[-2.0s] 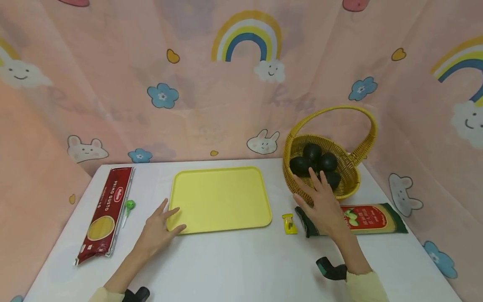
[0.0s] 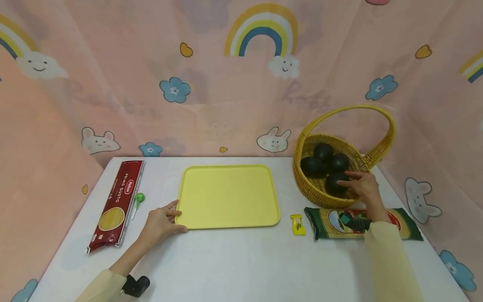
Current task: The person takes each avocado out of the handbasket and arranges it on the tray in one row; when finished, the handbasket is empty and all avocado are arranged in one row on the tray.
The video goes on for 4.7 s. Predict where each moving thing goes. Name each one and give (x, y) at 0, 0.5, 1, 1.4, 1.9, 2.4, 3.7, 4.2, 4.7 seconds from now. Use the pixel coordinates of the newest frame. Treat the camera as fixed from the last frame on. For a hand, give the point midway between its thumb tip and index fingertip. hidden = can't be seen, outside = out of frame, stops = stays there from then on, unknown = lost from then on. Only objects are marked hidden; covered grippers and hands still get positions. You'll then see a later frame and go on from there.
dark green avocado: (337, 184) (334, 182) (330, 181) (335, 177) (336, 177) (336, 177) (327, 178) (314, 176) (297, 173)
right hand: (347, 176) (342, 174) (337, 172) (342, 171) (343, 171) (345, 171) (337, 173) (325, 171) (308, 169)

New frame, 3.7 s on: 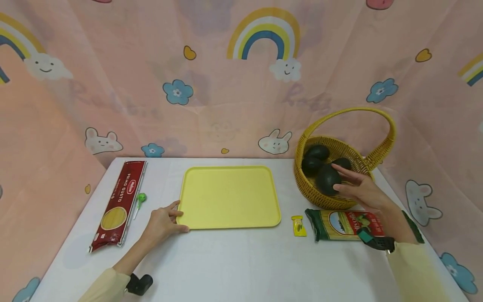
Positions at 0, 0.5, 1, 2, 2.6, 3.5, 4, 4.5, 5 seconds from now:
dark green avocado: (328, 180) (315, 177) (298, 175) (257, 173) (237, 175) (208, 174) (196, 172) (191, 171) (191, 170)
right hand: (338, 175) (326, 173) (309, 171) (268, 168) (248, 170) (218, 169) (205, 167) (201, 166) (208, 164)

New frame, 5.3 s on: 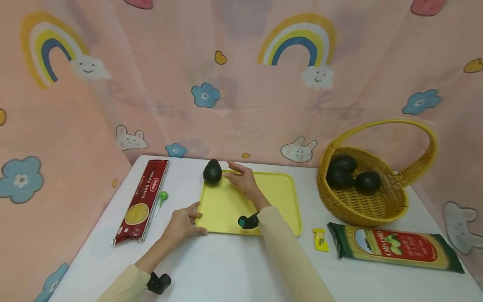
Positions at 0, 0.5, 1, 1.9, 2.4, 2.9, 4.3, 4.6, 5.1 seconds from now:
dark green avocado: (340, 178) (340, 178) (340, 178) (340, 178) (340, 178) (340, 178) (335, 178) (336, 179) (338, 188)
right hand: (234, 168) (245, 172) (263, 178) (320, 182) (348, 178) (355, 176) (345, 174) (342, 172) (345, 186)

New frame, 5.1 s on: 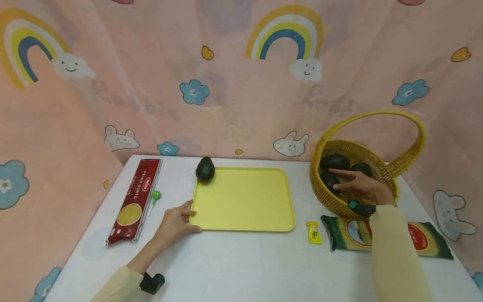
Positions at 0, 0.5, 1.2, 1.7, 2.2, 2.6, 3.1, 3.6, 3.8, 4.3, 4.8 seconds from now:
dark green avocado: (330, 181) (330, 182) (331, 180) (333, 179) (334, 178) (337, 176) (336, 176) (329, 177) (324, 177) (308, 175) (289, 173)
right hand: (337, 179) (338, 179) (341, 174) (344, 172) (345, 171) (348, 168) (348, 167) (340, 168) (335, 168) (319, 166) (301, 164)

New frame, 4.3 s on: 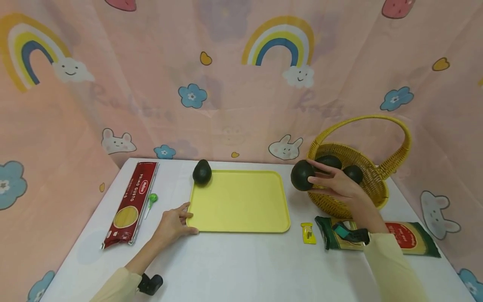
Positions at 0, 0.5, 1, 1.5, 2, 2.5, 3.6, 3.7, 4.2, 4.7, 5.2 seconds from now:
dark green avocado: (303, 175) (284, 173) (268, 171) (256, 171) (245, 171) (236, 173) (225, 174) stops
right hand: (313, 168) (295, 166) (279, 165) (268, 165) (256, 165) (247, 168) (235, 169) (234, 169) (235, 168) (237, 168) (240, 168)

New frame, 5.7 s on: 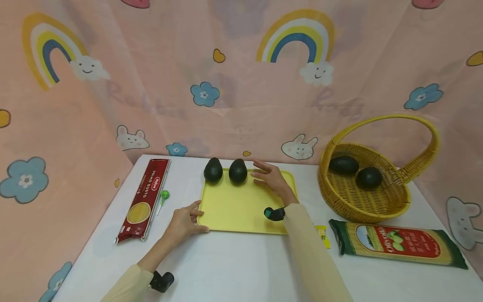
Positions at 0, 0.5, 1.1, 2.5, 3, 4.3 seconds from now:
right hand: (260, 166) (269, 165) (280, 166) (337, 176) (371, 171) (374, 171)

